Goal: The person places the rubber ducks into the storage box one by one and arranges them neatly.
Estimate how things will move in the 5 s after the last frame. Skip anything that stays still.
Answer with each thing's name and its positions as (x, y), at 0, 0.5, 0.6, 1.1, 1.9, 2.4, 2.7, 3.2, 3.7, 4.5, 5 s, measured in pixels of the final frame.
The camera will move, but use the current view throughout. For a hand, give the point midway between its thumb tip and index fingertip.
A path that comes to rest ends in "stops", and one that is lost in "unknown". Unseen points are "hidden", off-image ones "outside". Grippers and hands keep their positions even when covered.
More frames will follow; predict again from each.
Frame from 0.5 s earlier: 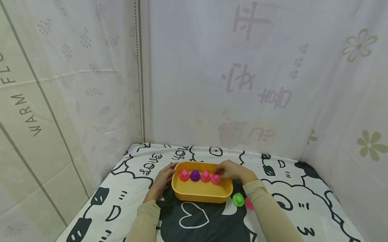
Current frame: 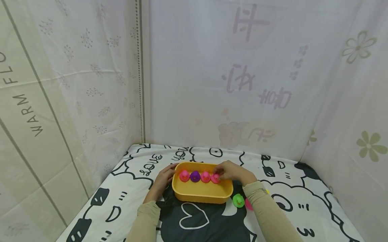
right hand: (211, 178) (211, 174) (211, 173) (223, 174) (243, 185) (246, 189) (246, 189) (245, 190) (245, 190) (244, 189) (243, 187)

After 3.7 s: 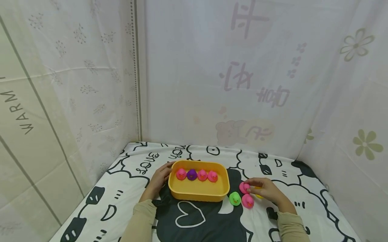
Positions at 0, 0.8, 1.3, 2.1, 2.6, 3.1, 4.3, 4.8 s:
pink rubber duck: (244, 187) (244, 187) (244, 185) (231, 170) (212, 171) (190, 176) (179, 187) (179, 188)
right hand: (242, 188) (241, 187) (240, 186) (228, 170) (208, 170) (185, 176) (174, 188) (173, 186)

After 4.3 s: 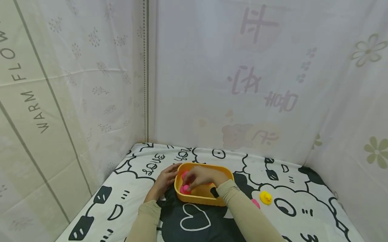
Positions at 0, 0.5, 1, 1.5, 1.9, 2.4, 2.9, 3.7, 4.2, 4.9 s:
right hand: (181, 190) (179, 188) (182, 182) (195, 181) (217, 182) (242, 185) (258, 190) (262, 197) (262, 195) (261, 191)

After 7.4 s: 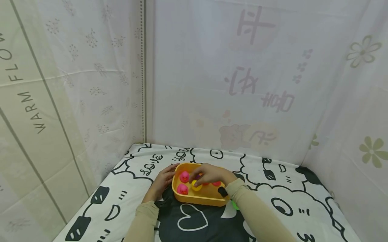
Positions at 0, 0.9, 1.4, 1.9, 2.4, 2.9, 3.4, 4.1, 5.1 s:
right hand: (187, 186) (188, 189) (191, 181) (200, 177) (217, 176) (233, 189) (234, 201) stops

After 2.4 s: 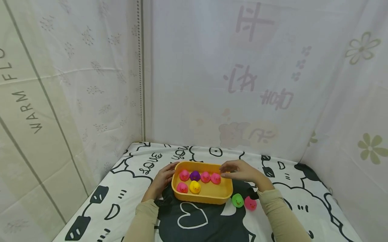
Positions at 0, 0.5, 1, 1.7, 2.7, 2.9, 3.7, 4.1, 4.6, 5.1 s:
green rubber duck: (238, 200) (238, 200) (239, 200) (238, 200) (238, 198) (238, 198) (239, 196) (239, 195) (239, 192) (240, 187)
right hand: (216, 174) (233, 187) (234, 199) (233, 200) (233, 198) (233, 197) (233, 195) (233, 194) (234, 192) (234, 186)

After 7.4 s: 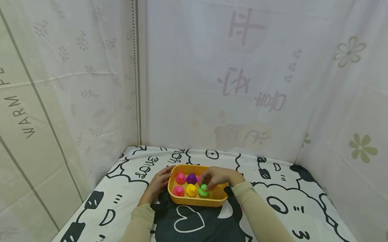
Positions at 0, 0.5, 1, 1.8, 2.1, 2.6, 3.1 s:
right hand: (198, 190) (197, 192) (197, 192) (203, 186) (216, 185) (236, 194) (242, 201)

